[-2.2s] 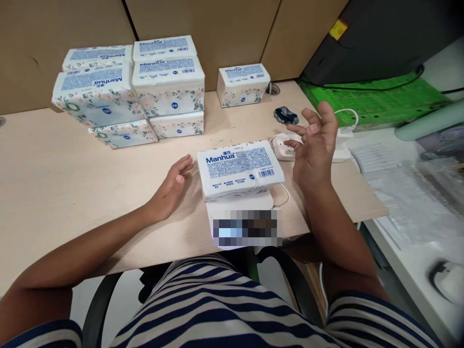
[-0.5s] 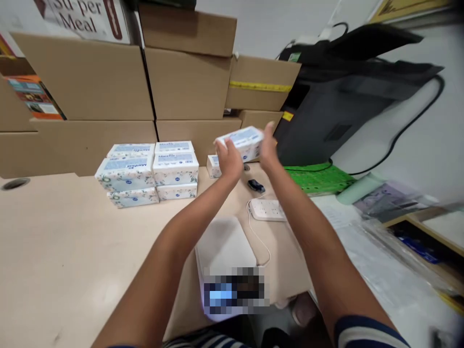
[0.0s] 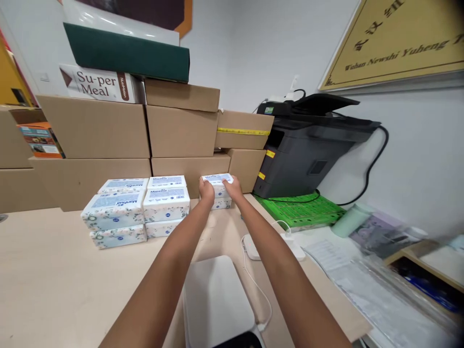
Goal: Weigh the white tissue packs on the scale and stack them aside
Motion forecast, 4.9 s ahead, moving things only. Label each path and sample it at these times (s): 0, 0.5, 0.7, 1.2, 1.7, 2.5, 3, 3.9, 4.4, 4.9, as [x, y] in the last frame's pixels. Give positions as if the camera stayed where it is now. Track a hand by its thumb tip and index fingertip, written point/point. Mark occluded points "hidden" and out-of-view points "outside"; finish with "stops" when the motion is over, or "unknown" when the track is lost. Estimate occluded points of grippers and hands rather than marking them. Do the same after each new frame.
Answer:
white Manhua tissue pack: [167, 204] [167, 204] [167, 204] [167, 204] [167, 204] [174, 208] [174, 208] [231, 285] stops
left hand: [211, 174]/[205, 174] [245, 251]/[254, 219] [180, 309]/[190, 268] [148, 283]/[152, 254] [177, 262]/[179, 232] [176, 221]/[177, 195] [174, 225]/[181, 193] [191, 279]/[195, 245] [168, 277]/[179, 257] [169, 274]/[182, 260]

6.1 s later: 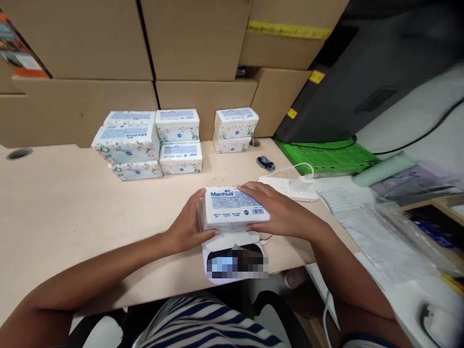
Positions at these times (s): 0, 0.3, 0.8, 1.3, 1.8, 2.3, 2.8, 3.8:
white Manhua tissue pack: [233, 208] [231, 160] [237, 151] stops
left hand: [216, 235]/[203, 187] [220, 174]/[208, 159] [208, 165]/[210, 168] unknown
right hand: [249, 227]/[237, 187] [241, 174]/[232, 150] [232, 160]/[223, 146] [218, 171]/[214, 153] [233, 188]/[222, 182] [229, 191]/[219, 186] [249, 172]/[241, 168] [264, 135]/[268, 123]

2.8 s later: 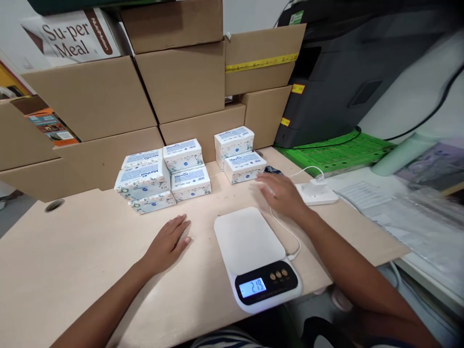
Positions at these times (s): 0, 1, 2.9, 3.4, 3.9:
white Manhua tissue pack: [191, 182] [191, 182] [223, 203] [251, 221] [259, 225]
left hand: [188, 237]/[191, 222] [188, 237]/[189, 220] [185, 247]/[180, 194] [213, 227]/[216, 207] unknown
right hand: [260, 184]/[251, 181] [266, 146]/[268, 134] [287, 231]/[254, 173] [286, 205]/[267, 187] [275, 211]/[257, 190]

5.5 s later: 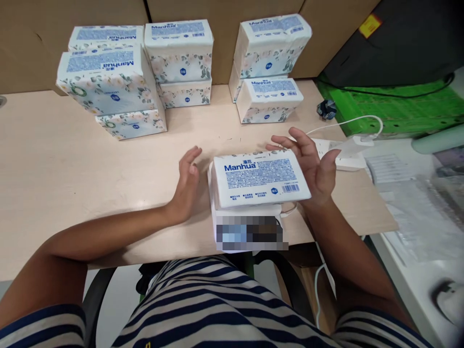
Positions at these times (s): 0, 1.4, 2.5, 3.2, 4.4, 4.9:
white Manhua tissue pack: [260, 180] [260, 180] [238, 189] [281, 43] [266, 74] [267, 72]
right hand: [341, 148]/[291, 132] [337, 136]/[294, 129] [305, 164]/[273, 134] outside [312, 40]/[284, 54] [318, 39]/[280, 48]

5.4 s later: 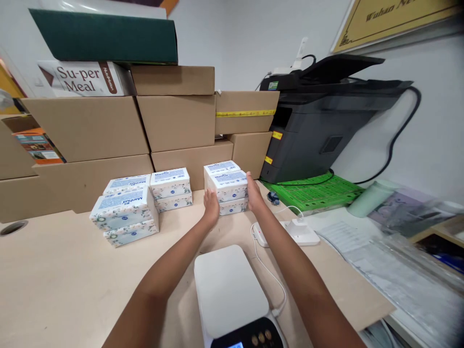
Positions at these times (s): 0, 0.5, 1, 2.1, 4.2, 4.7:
white Manhua tissue pack: [170, 182] [170, 182] [169, 186] [173, 187] [241, 276] [241, 276]
left hand: [211, 189]/[209, 187] [195, 171]/[181, 160] [171, 186]/[151, 184] [172, 190]/[154, 188] [186, 274]/[193, 245] [185, 272]/[193, 246]
right hand: [247, 171]/[239, 177] [242, 175]/[259, 165] [175, 189]/[174, 179] unknown

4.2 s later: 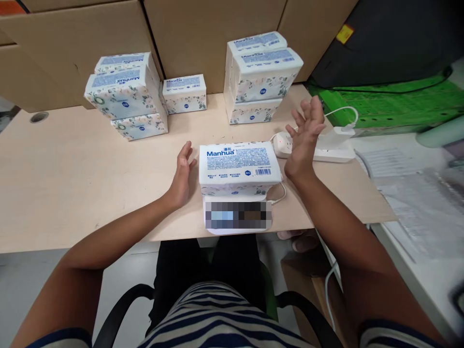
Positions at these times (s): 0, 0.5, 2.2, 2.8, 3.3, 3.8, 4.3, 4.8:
white Manhua tissue pack: [239, 168] [239, 168] [239, 168] [243, 138] [238, 127] [246, 122] [252, 122] [254, 123]
right hand: [322, 129]/[314, 92] [312, 127]/[320, 88] [307, 127]/[319, 92] [230, 154]/[220, 128] [233, 139]/[226, 118] [240, 136]/[237, 122] [288, 114]/[277, 110] [295, 146]/[284, 140]

